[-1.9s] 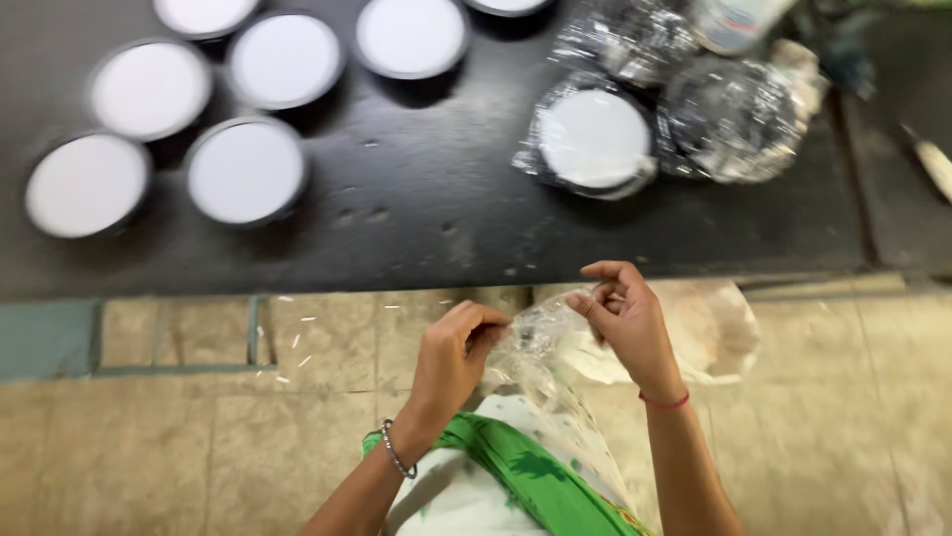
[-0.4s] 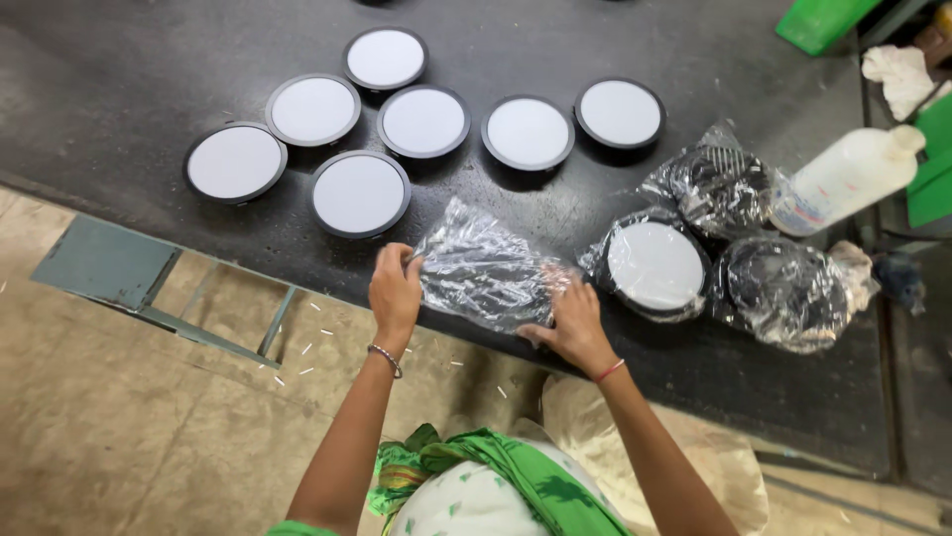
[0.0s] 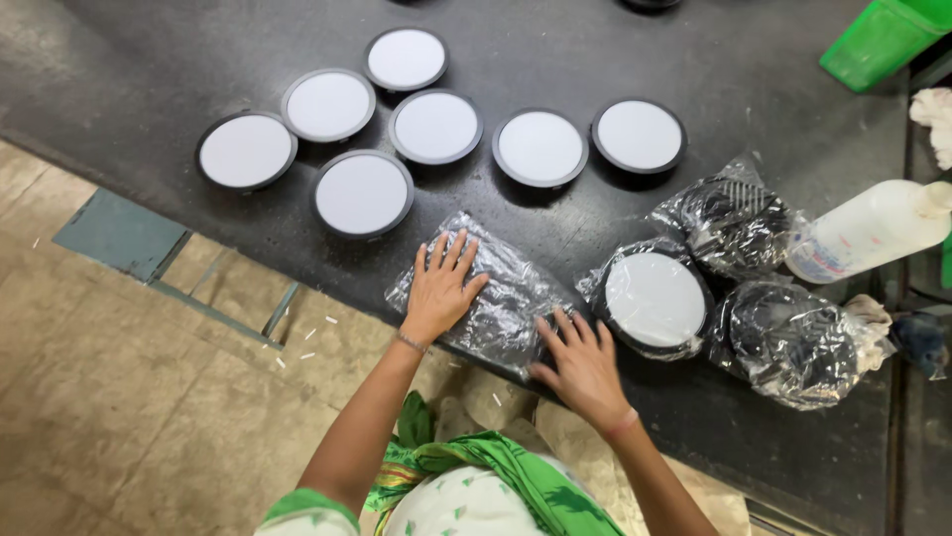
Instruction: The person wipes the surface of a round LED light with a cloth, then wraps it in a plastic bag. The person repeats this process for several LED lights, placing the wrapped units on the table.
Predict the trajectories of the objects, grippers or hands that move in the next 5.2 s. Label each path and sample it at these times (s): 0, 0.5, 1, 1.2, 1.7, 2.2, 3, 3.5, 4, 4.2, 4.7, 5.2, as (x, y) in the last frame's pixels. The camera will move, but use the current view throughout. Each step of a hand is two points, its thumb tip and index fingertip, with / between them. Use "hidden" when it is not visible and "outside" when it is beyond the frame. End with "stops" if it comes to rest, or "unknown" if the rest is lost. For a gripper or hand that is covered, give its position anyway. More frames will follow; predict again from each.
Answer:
round LED light: (540, 147) (540, 147) (538, 145) (542, 148) (623, 315) (562, 361) (495, 287) (492, 316) (488, 317) (488, 318) (496, 325) (488, 325)
clear plastic bag: (491, 295) (491, 290) (468, 274) (462, 282) (453, 274) (480, 281) (501, 299) (506, 290) (492, 300) (493, 307) (502, 317) (492, 321)
left hand: (487, 276)/(474, 239) (490, 257)/(486, 220) (564, 343)/(546, 274) (540, 345)/(544, 283) (535, 293)/(530, 268) (567, 317)/(561, 285) (494, 334)/(523, 289) (479, 289)/(493, 267) (490, 287)/(495, 279) (488, 277)/(491, 267) (507, 285)/(512, 264) (489, 281)/(502, 275)
right hand: (530, 365)/(538, 316) (542, 198)/(542, 176) (533, 206)/(538, 165) (545, 190)/(543, 161) (698, 324)/(689, 313) (613, 378)/(601, 363) (554, 314)/(550, 303) (557, 296)/(546, 285) (511, 304)/(507, 289) (508, 293)/(505, 288) (519, 291)/(514, 285) (517, 291)/(519, 303)

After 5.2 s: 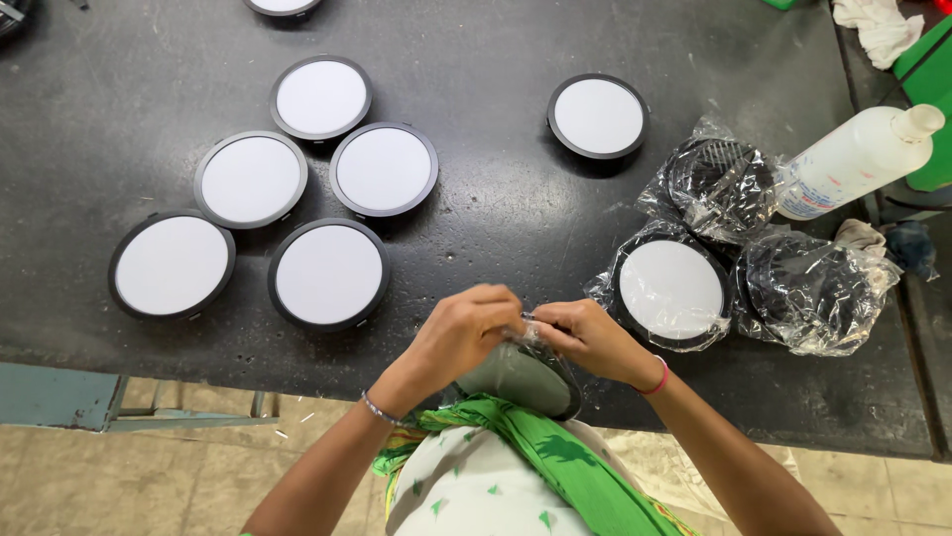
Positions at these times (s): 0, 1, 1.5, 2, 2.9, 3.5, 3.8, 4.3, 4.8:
round LED light: (521, 378) (635, 319) (678, 278) stops
round LED light: (598, 116) (598, 116) (598, 116) (524, 121) (485, 174) stops
clear plastic bag: (521, 369) (633, 314) (672, 278) stops
clear plastic bag: hidden hidden hidden hidden hidden (650, 510) (512, 449) (451, 391) (482, 351)
left hand: (507, 332)/(521, 324) (495, 306)/(500, 255) (572, 174)/(558, 165) (498, 157)/(480, 161) (447, 278)/(436, 272) (593, 446)/(589, 445) (426, 422)/(438, 411) (420, 410)/(426, 407) (413, 334)/(419, 340)
right hand: (534, 327)/(537, 335) (643, 386)/(648, 332) (649, 347)/(663, 307) (772, 518)/(769, 509) (722, 469)/(731, 465) (736, 480)/(732, 474) (609, 398)/(606, 401) (560, 402)/(536, 403) (597, 350)/(588, 354)

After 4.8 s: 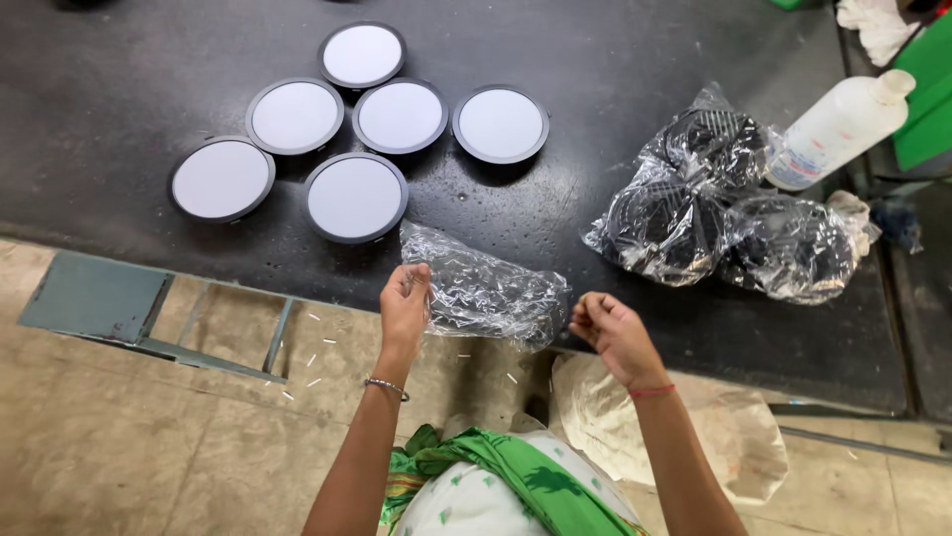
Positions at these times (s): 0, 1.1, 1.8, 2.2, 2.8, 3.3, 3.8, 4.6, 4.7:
round LED light: (500, 124) (500, 124) (500, 124) (496, 121) (616, 254) (575, 314) (537, 268) (497, 250) (494, 243)
clear plastic bag: (483, 290) (490, 285) (464, 246) (464, 252) (463, 243) (488, 241) (502, 250) (506, 265) (505, 260)
left hand: (422, 266)/(428, 276) (479, 248)/(461, 219) (537, 309)/(522, 239) (526, 304)/(531, 259) (538, 237)/(535, 219) (584, 280)/(581, 251) (589, 283)/(589, 251) (493, 328)/(510, 258) (498, 306)/(520, 252)
right hand: (592, 301)/(583, 305) (524, 343)/(509, 273) (582, 248)/(567, 242) (538, 147)/(517, 127) (680, 225)/(670, 239) (629, 296)/(613, 295) (593, 296)/(588, 282) (548, 287)/(554, 266) (545, 276)/(550, 256)

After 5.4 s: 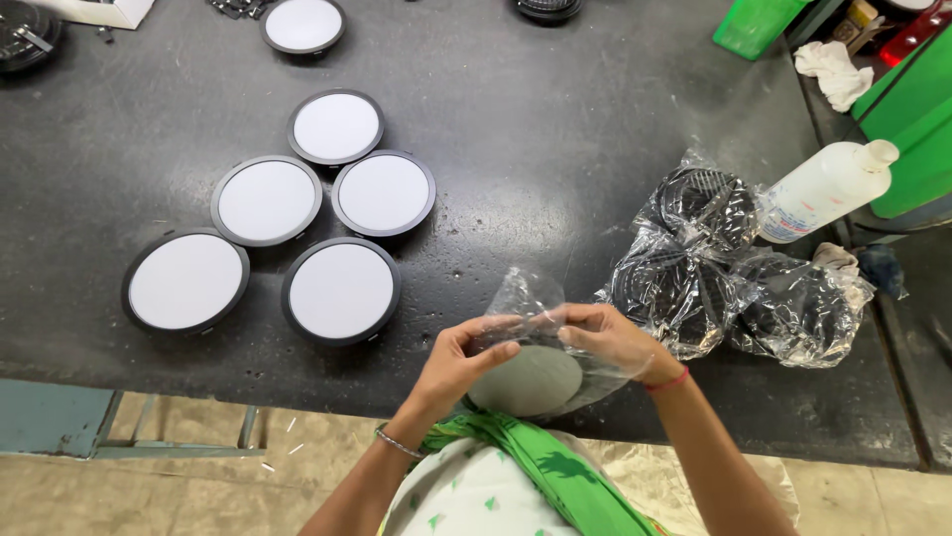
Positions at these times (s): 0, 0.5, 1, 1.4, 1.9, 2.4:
round LED light: (525, 377) (535, 380) (550, 379) (546, 383) (532, 380) (531, 381)
clear plastic bag: (538, 350) (547, 362) (555, 370) (546, 372) (535, 373) (535, 374)
left hand: (514, 351)/(519, 325) (527, 330)/(527, 317) (595, 391)/(570, 339) (547, 339)/(537, 325) (510, 348)/(534, 341) (535, 342)/(516, 337)

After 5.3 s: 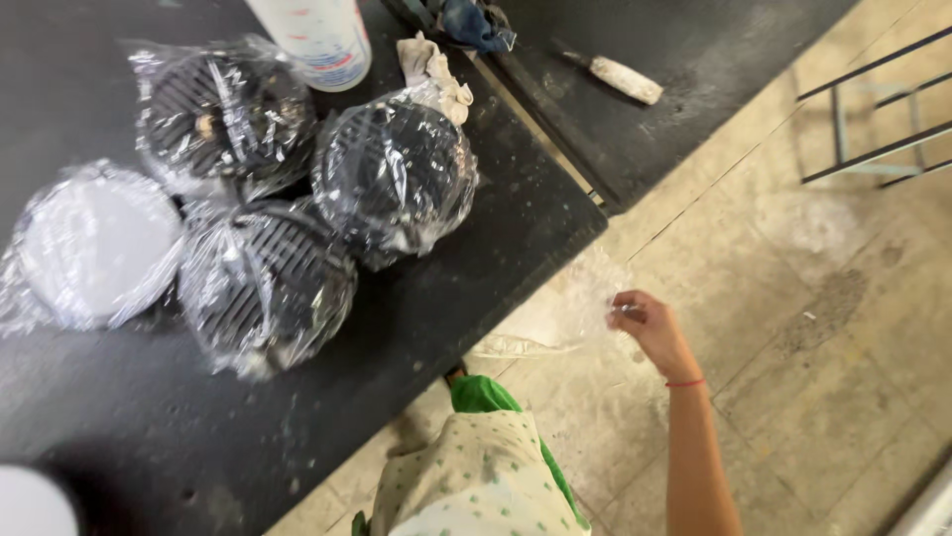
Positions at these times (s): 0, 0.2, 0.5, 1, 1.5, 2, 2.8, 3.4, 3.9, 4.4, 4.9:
round LED light: hidden outside outside outside outside outside outside outside (225, 382) (208, 486) (195, 442)
clear plastic bag: (583, 298) (570, 285) (556, 283) (467, 425) (280, 501) outside outside outside outside (121, 493) (114, 489)
right hand: (616, 323)/(616, 310) (599, 300)/(599, 284) (571, 288)/(567, 281) (522, 398)/(512, 396) (285, 383)/(291, 377) outside outside (132, 507)/(69, 514) (287, 314)/(278, 319) (257, 392)/(250, 402) (231, 355)/(226, 352)

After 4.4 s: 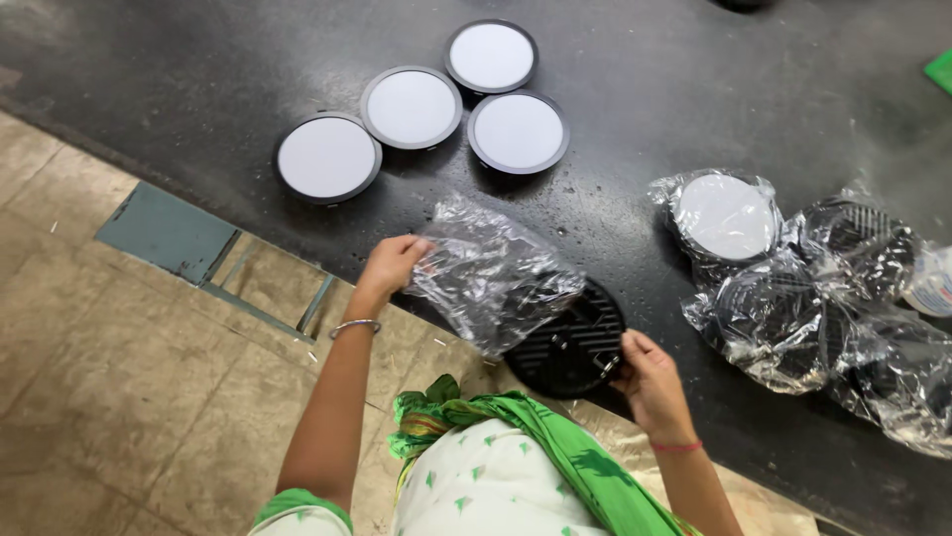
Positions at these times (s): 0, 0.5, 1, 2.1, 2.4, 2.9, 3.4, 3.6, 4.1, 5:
round LED light: (562, 337) (570, 310) (555, 304) (528, 317) (521, 322) (548, 303) (540, 271) (535, 270) (523, 275) (533, 256)
clear plastic bag: (491, 272) (510, 271) (475, 236) (462, 317) (462, 320) (533, 279) (550, 277) (542, 278) (530, 278) (532, 265)
left hand: (424, 240)/(431, 246) (456, 248)/(450, 227) (523, 309)/(514, 298) (533, 259)/(525, 227) (533, 258)/(530, 257) (642, 306)/(646, 305) (562, 355)/(530, 315) (526, 346)/(523, 331) (519, 334)/(530, 294) (532, 289)/(551, 283)
right hand: (629, 336)/(611, 332) (636, 304)/(625, 297) (614, 313)/(603, 305) (585, 316)/(573, 307) (581, 317)/(568, 309) (607, 338)/(602, 326) (585, 299)/(591, 275) (577, 294)/(583, 271) (568, 286)/(571, 269) (641, 323)/(626, 315)

